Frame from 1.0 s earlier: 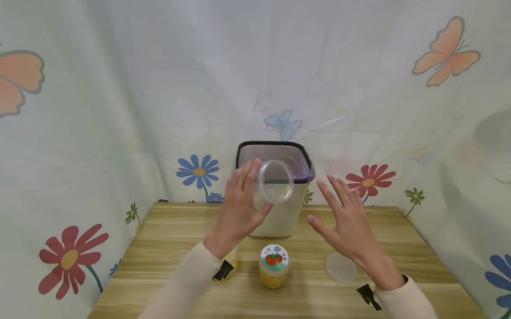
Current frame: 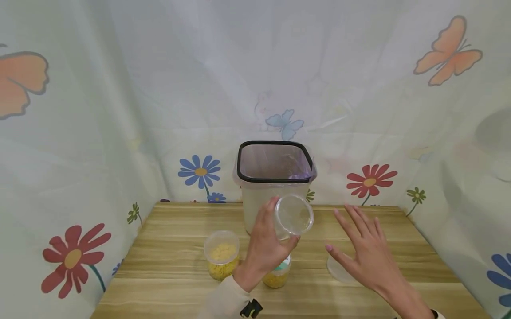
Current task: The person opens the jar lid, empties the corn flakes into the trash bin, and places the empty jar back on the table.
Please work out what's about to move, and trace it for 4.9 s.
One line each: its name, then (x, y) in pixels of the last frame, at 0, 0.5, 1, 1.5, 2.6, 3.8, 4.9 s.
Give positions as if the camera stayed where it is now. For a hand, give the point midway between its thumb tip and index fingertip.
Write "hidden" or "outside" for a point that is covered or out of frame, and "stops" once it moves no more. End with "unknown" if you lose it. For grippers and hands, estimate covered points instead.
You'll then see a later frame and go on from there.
empty clear plastic jar: (291, 218) (312, 238) (328, 244) (341, 251) (340, 257) (346, 244) (346, 244)
left hand: (291, 215) (304, 226) (314, 234) (323, 243) (324, 252) (327, 244) (303, 240)
right hand: (332, 227) (340, 237) (348, 251) (354, 257) (356, 259) (357, 257) (337, 242)

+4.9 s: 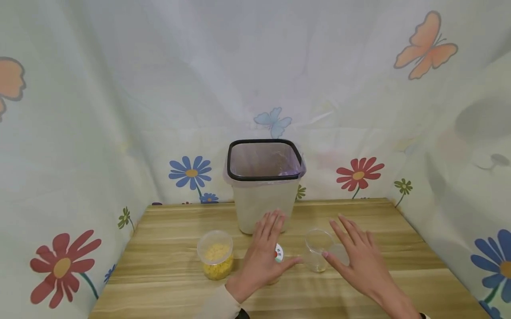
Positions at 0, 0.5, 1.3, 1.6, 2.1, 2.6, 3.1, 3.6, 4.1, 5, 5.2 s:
clear jar of corn flakes: (269, 268) (269, 268) (269, 268) (269, 268) (269, 268) (269, 268) (269, 267) (268, 266) (265, 256) (263, 245) (261, 244)
jar lid with tomato label: (276, 253) (276, 253) (276, 253) (276, 253) (276, 253) (270, 253) (269, 253) (269, 253) (266, 245) (271, 240) (272, 240)
left hand: (294, 235) (281, 235) (269, 242) (265, 245) (269, 247) (268, 249) (271, 253) (275, 256) (273, 247) (272, 241) (271, 239)
right hand: (327, 235) (310, 228) (283, 231) (279, 234) (278, 234) unknown

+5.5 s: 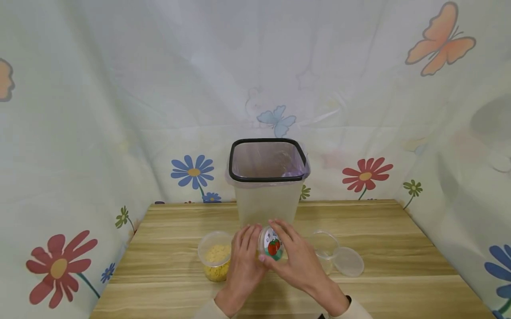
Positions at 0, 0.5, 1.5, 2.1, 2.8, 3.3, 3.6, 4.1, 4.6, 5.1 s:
right hand: (267, 236) (269, 239) (269, 248) (265, 250) (268, 240) (267, 252) (268, 255) (268, 241) (269, 236) (268, 246)

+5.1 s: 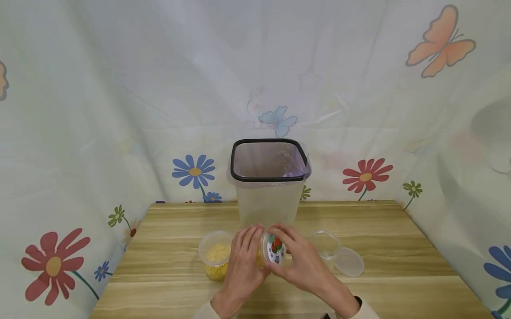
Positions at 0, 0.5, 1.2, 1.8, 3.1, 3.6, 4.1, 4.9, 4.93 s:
clear jar of corn flakes: (259, 248) (259, 249) (259, 248) (257, 250) (257, 247) (255, 245) (251, 243) (243, 240) (243, 240)
jar lid with tomato label: (275, 246) (273, 248) (274, 245) (273, 249) (274, 245) (275, 245) (284, 245) (283, 256) (283, 257)
left hand: (272, 243) (271, 244) (271, 242) (271, 245) (270, 240) (268, 240) (259, 238) (249, 236) (249, 236)
right hand: (270, 245) (270, 252) (268, 235) (266, 246) (267, 235) (268, 240) (276, 239) (275, 253) (275, 253)

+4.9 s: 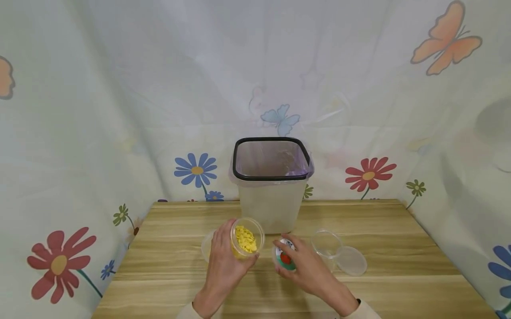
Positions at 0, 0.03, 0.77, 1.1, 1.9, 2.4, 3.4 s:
clear jar of corn flakes: (245, 239) (245, 239) (244, 238) (244, 238) (242, 237) (240, 235) (239, 220)
jar lid with tomato label: (286, 255) (286, 256) (287, 263) (288, 266) stops
left hand: (252, 235) (252, 235) (251, 234) (250, 235) (249, 234) (246, 231) (245, 216)
right hand: (278, 252) (277, 252) (280, 261) (282, 265) (281, 265) (276, 258) (277, 237)

